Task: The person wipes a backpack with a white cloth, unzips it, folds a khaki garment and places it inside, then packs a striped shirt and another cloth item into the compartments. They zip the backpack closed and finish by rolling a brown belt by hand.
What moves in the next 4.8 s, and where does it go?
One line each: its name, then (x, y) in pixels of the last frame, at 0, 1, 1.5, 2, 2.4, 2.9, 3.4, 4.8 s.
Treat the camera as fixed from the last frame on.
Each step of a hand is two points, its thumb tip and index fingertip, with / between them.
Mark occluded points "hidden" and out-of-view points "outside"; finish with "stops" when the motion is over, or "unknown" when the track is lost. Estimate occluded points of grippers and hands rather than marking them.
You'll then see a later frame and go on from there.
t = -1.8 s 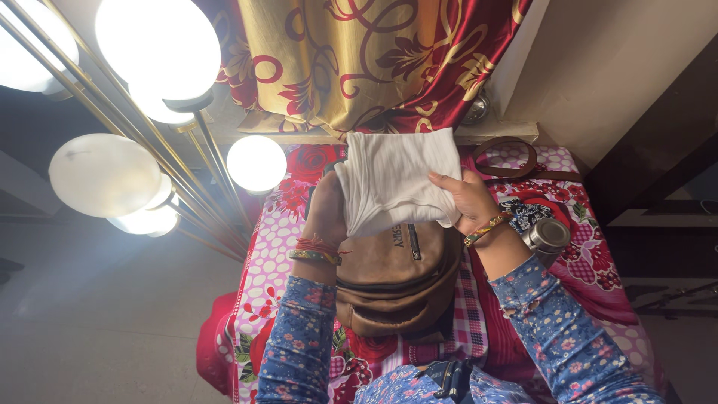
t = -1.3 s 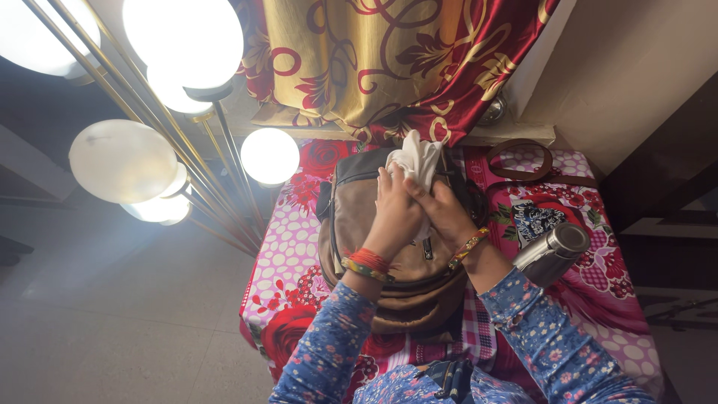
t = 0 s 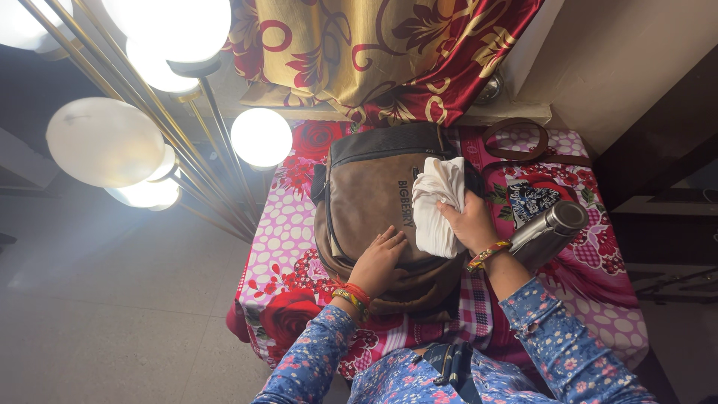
white folded garment: (439, 206) (467, 206) (436, 213) (404, 194) (403, 205) (400, 209) (387, 212) (426, 205)
left hand: (402, 273)/(405, 240) (393, 207)/(395, 199) (393, 142)/(392, 142) (402, 120)/(397, 120) (399, 128)/(396, 126) (400, 133)/(399, 130) (396, 140)/(399, 134) (402, 183)/(403, 181)
right hand: (438, 203)/(440, 190) (468, 206)/(472, 196) (436, 212)/(443, 198) (401, 193)/(418, 188) (411, 186)/(423, 175) (422, 186)/(445, 167) (387, 220)/(390, 188) (366, 233)/(376, 190)

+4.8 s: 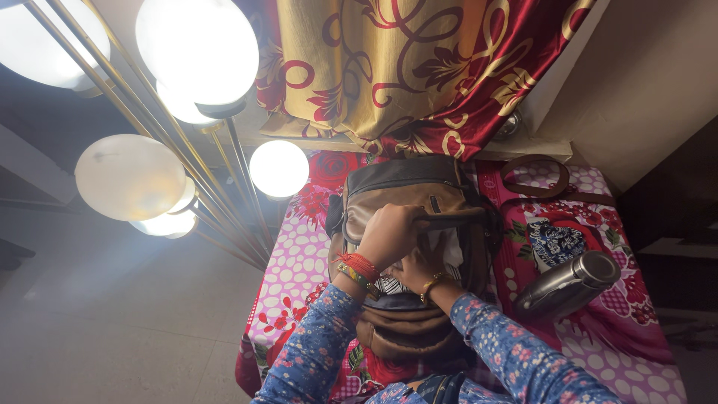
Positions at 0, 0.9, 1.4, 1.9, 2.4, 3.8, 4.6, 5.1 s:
blue and white patterned cloth: (556, 242) (556, 242) (556, 242) (556, 242) (556, 242) (557, 245) (563, 199) (544, 177)
left hand: (422, 224)/(423, 221) (420, 257)/(419, 254) (415, 293)/(421, 284) (414, 304)/(419, 291) (468, 267)/(466, 262) (543, 223)/(533, 235) (522, 187)/(521, 210) (476, 159)/(548, 173)
right hand: (381, 270)/(393, 226) (461, 252)/(461, 243) (444, 285)/(446, 280) (445, 297)/(441, 287) (470, 269)/(461, 249) (528, 270)/(537, 240) (575, 199)/(572, 186) (560, 165)/(548, 152)

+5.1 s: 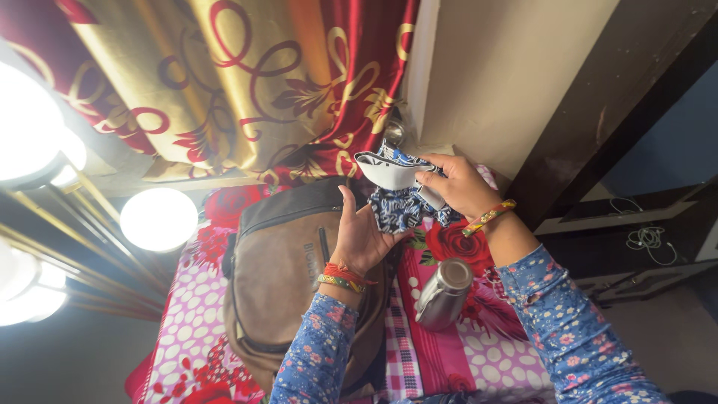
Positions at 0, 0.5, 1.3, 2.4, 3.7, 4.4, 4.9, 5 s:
blue and white patterned cloth: (399, 191) (312, 212) (314, 265) (366, 286) (315, 278) (274, 292) hidden hidden
left hand: (339, 183)/(407, 186) (321, 209)/(333, 202) (311, 257)/(301, 249) (315, 323)/(324, 296) (286, 209)/(286, 200) (285, 212)/(290, 205) (293, 218)/(296, 209) (294, 221)/(298, 212)
right hand: (416, 176)/(406, 165) (343, 237)/(329, 215) (316, 260)/(306, 241) (373, 277)/(365, 266) (315, 268)/(311, 263) (269, 249)/(280, 241) (265, 285)/(267, 273) (255, 277)/(258, 265)

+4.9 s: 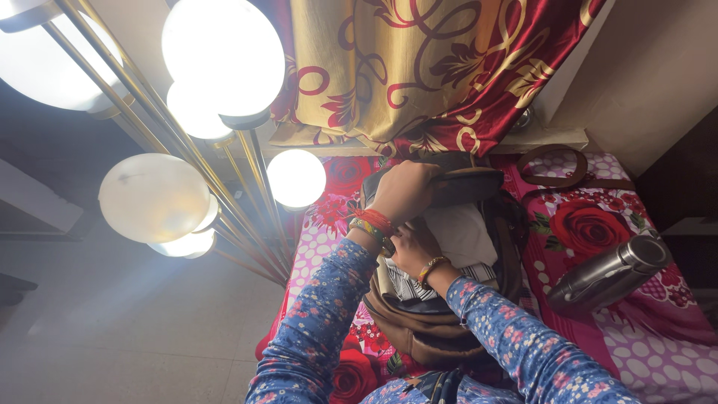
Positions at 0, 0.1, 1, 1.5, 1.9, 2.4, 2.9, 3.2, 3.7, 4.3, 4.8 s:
brown backpack: (440, 258) (439, 255) (438, 248) (434, 249) stops
brown leather belt: (554, 171) (554, 171) (554, 171) (554, 171) (554, 171) (554, 171) (554, 171) (554, 171) (554, 171) (554, 173) (572, 165)
left hand: (443, 183)/(443, 176) (445, 186)/(447, 179) (452, 234)/(451, 226) (447, 270)/(445, 262) (446, 288)/(446, 274) (465, 282)/(460, 281) (558, 204)/(556, 201) (558, 216)/(556, 214) (520, 226)/(516, 222) (536, 199)/(531, 190) (578, 146)/(573, 140)
right hand: (388, 251)/(389, 239) (379, 243)/(380, 232) (383, 275)/(384, 262) (419, 311)/(414, 281) (474, 296)/(467, 286) (475, 292)/(472, 284) (597, 209)/(589, 195) (605, 191)/(592, 189) (551, 232)/(545, 239) (559, 211)/(548, 205) (575, 162)/(564, 137)

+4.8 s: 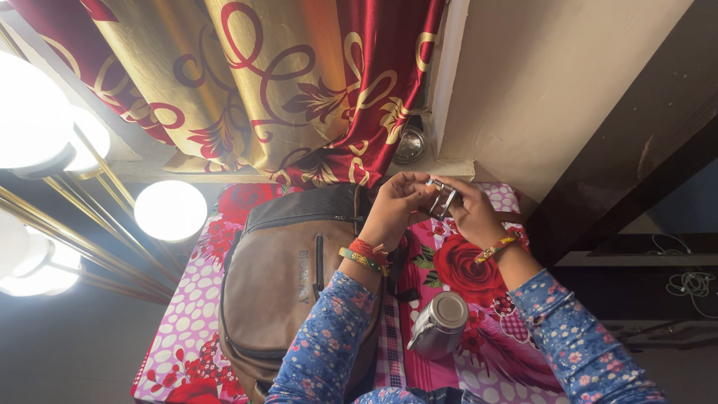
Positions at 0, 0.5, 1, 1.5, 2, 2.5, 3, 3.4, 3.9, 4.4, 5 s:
brown leather belt: (441, 203) (433, 180) (444, 183) (445, 183) (446, 182) (453, 173) (447, 171) (444, 188) (446, 195) (447, 175) (440, 175)
left hand: (429, 188)/(430, 180) (422, 167)/(438, 154) (406, 168)/(419, 153) (414, 179)/(429, 162) (418, 184)/(430, 168) (420, 169)/(412, 141) (432, 166)/(425, 140) (422, 190)/(434, 161) (427, 194)/(437, 177) (447, 188)/(432, 158) (437, 184)/(429, 160)
right hand: (444, 200)/(432, 176) (431, 185)/(420, 190) (445, 170)/(431, 178) (461, 149)/(432, 173) (453, 165)/(435, 170) (460, 163)/(444, 158) (448, 166)/(436, 174) (470, 157)/(438, 171) (452, 172)/(431, 171) (454, 169)/(448, 151) (450, 179)/(436, 181)

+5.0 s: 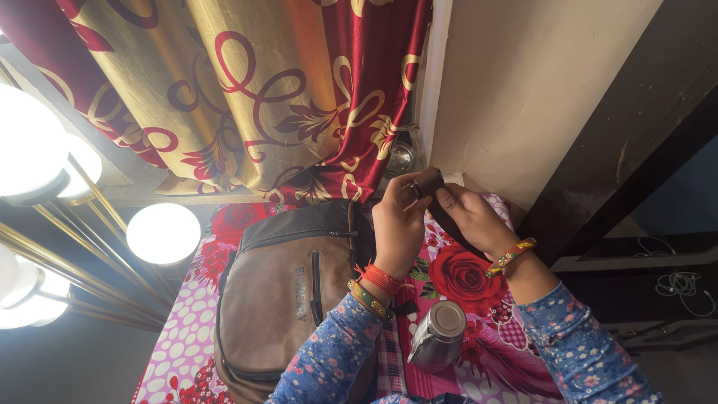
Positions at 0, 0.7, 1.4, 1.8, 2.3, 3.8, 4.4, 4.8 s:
brown leather belt: (430, 189) (442, 194) (430, 186) (436, 190) (442, 206) (441, 208) (460, 226) (458, 202)
left hand: (428, 197)/(418, 175) (428, 212)/(432, 178) (428, 198)/(428, 168) (434, 209)/(433, 169) (440, 226)/(446, 183) (442, 222)/(448, 180) (456, 233)/(461, 197) (453, 216)/(453, 168)
right hand: (440, 192)/(426, 194) (453, 186)/(432, 184) (455, 186)/(436, 196) (461, 182)/(442, 207) (457, 193)/(437, 207) (455, 213)/(445, 227) (449, 214)/(440, 223) (483, 207)/(456, 184)

